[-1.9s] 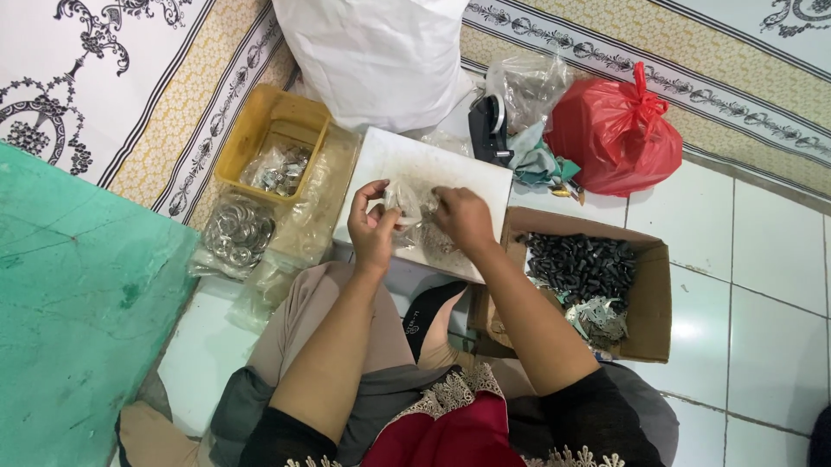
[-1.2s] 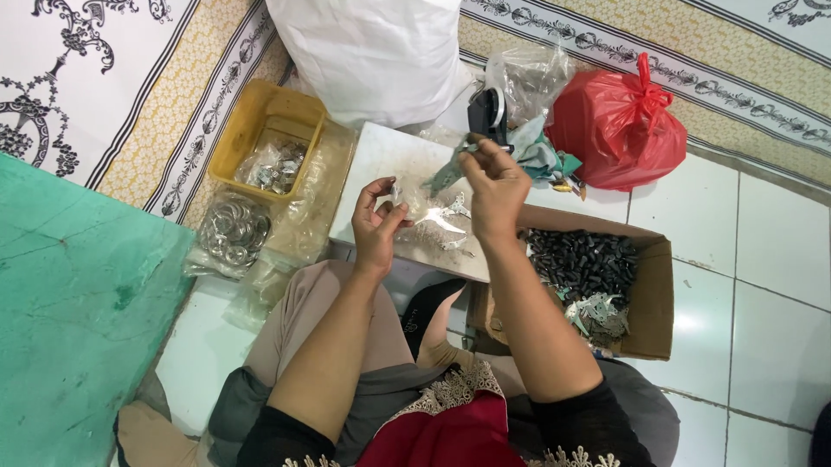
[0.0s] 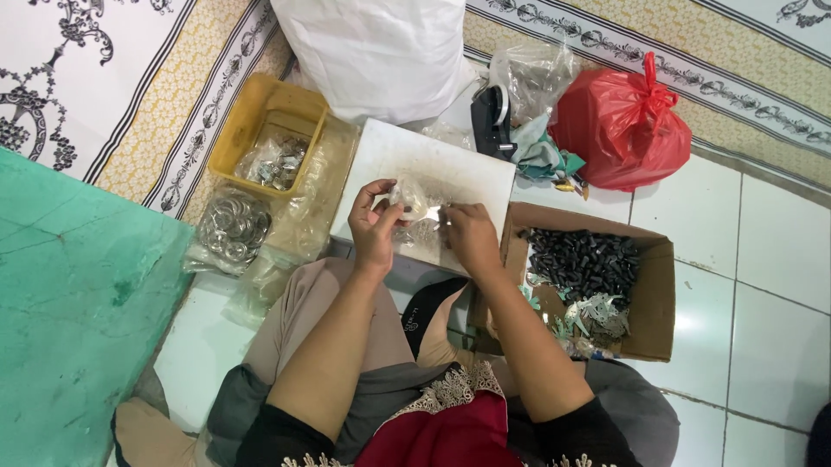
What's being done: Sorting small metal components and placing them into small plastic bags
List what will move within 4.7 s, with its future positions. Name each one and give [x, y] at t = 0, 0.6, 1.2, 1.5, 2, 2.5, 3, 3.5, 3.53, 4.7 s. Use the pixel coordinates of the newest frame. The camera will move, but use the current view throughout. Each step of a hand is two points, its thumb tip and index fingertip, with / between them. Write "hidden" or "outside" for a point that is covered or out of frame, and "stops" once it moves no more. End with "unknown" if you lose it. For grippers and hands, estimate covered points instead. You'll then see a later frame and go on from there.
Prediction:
small clear plastic bag: [412, 205] [411, 203] [405, 208] [396, 201] [394, 200] [400, 201] [426, 207] [437, 218] [438, 219] [419, 258]
bunch of flat silver metal pieces: [441, 222] [445, 222] [423, 208] hidden hidden hidden hidden hidden hidden hidden
bunch of flat silver metal pieces: hidden hidden hidden hidden [433, 210] [447, 221] [453, 217] [479, 193] [480, 192] hidden
left hand: [402, 204]/[393, 186] [402, 205]/[394, 185] [405, 204]/[398, 185] [388, 201]/[376, 183] [384, 200]/[374, 184] [390, 201]/[381, 188] [422, 210]/[414, 187] [432, 221]/[422, 196] [433, 222]/[423, 198] [403, 273]/[393, 261]
right hand: [451, 222]/[445, 212] [452, 210]/[450, 202] [419, 210]/[416, 194] [431, 186]/[430, 172] [436, 233]/[429, 207] [455, 227]/[452, 213] [454, 229]/[450, 210] [475, 199]/[485, 188] [476, 200]/[486, 190] [444, 238]/[450, 225]

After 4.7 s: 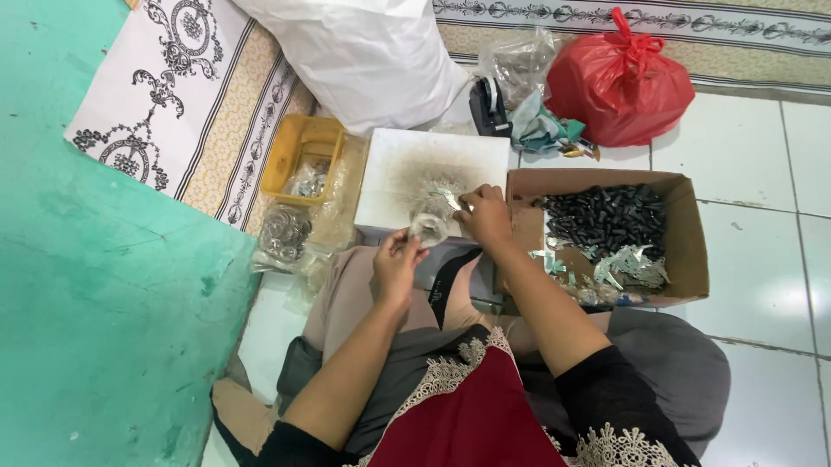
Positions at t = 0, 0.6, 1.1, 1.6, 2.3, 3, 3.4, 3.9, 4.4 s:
small clear plastic bag: [430, 224] [431, 222] [432, 222] [435, 220] [432, 209] [429, 212] [434, 210] [437, 209] [452, 204]
bunch of flat silver metal pieces: [453, 200] [455, 194] [461, 208] [457, 201] [432, 194] hidden hidden hidden hidden
small silver metal piece: hidden hidden hidden hidden hidden [443, 187] [452, 179] [444, 205] hidden
left hand: [417, 238]/[410, 231] [418, 233]/[412, 227] [419, 233]/[415, 229] [421, 229]/[415, 225] [414, 204]/[407, 201] [412, 213]/[405, 209] [417, 213]/[410, 207] [429, 212]/[419, 201] [435, 193]/[426, 190]
right hand: [460, 213]/[463, 200] [457, 205]/[458, 196] [471, 214]/[470, 208] [467, 208]/[471, 204] [429, 204]/[433, 196] [441, 196]/[444, 183] [451, 182]/[453, 177] [446, 212]/[450, 201] [466, 178]/[464, 161]

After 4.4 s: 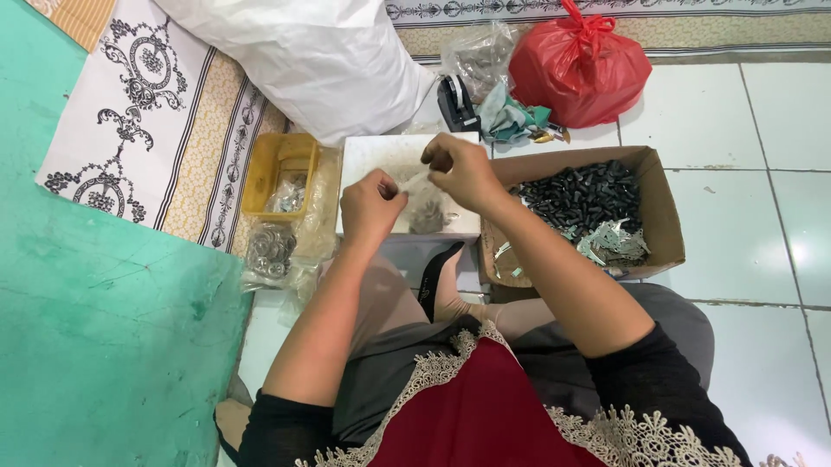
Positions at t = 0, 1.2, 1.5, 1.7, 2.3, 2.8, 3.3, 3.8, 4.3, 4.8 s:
left hand: [404, 196]/[394, 194] [400, 184]/[402, 168] [408, 174]/[414, 154] [399, 170]/[383, 136] [417, 166]/[412, 162] [415, 170]/[418, 163] [427, 186]/[418, 166] [419, 195]/[423, 187] [430, 202]/[422, 171] [430, 200]/[425, 176]
right hand: [432, 177]/[428, 161] [453, 176]/[456, 140] [444, 184]/[441, 169] [436, 190]/[430, 185] [433, 153]/[435, 142] [441, 168]/[438, 162] [431, 184]/[439, 137] [447, 191]/[437, 183] [436, 187]/[437, 185] [470, 119]/[476, 120]

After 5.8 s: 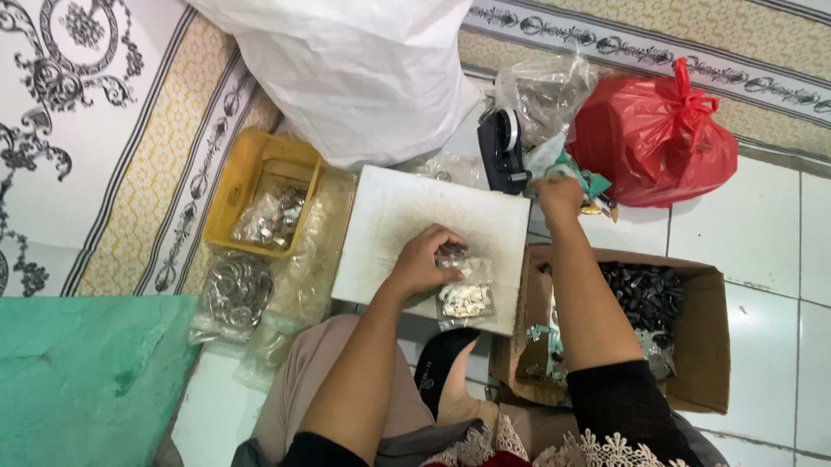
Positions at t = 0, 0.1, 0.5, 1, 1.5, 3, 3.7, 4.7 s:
small clear plastic bag: [465, 292] [465, 291] [461, 291] [460, 288] [464, 286] [451, 265] [268, 213] [278, 229]
strip of clear tape: [525, 180] [518, 175] [467, 275] [462, 274] hidden hidden hidden hidden
left hand: [463, 281]/[462, 247] [463, 281]/[461, 246] [464, 276]/[464, 244] [461, 275]/[465, 247] [459, 274]/[465, 246] [443, 243]/[435, 238] [241, 212]/[198, 218] [551, 327]/[560, 321]
right hand: [530, 184]/[538, 186] [528, 175]/[530, 176] [470, 281]/[472, 276] [467, 280]/[476, 273] [465, 270]/[492, 242] [460, 258]/[474, 245] [281, 209]/[299, 189] [620, 324]/[625, 312]

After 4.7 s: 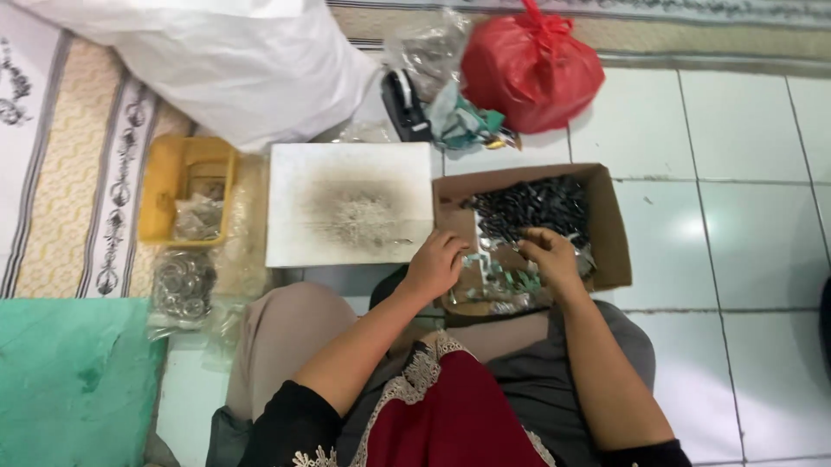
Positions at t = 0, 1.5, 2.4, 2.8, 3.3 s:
crinkled clear bag of metal parts: [500, 298] [499, 294] [496, 290] [498, 282] [494, 291]
left hand: [460, 254]/[466, 247] [479, 280]/[479, 269] [475, 288]/[479, 278] [487, 260]/[481, 255] [504, 263]/[498, 260]
right hand: [519, 241]/[525, 232] [529, 269]/[535, 261] [515, 280]/[521, 265] [515, 262]/[517, 248] [497, 266]/[501, 248]

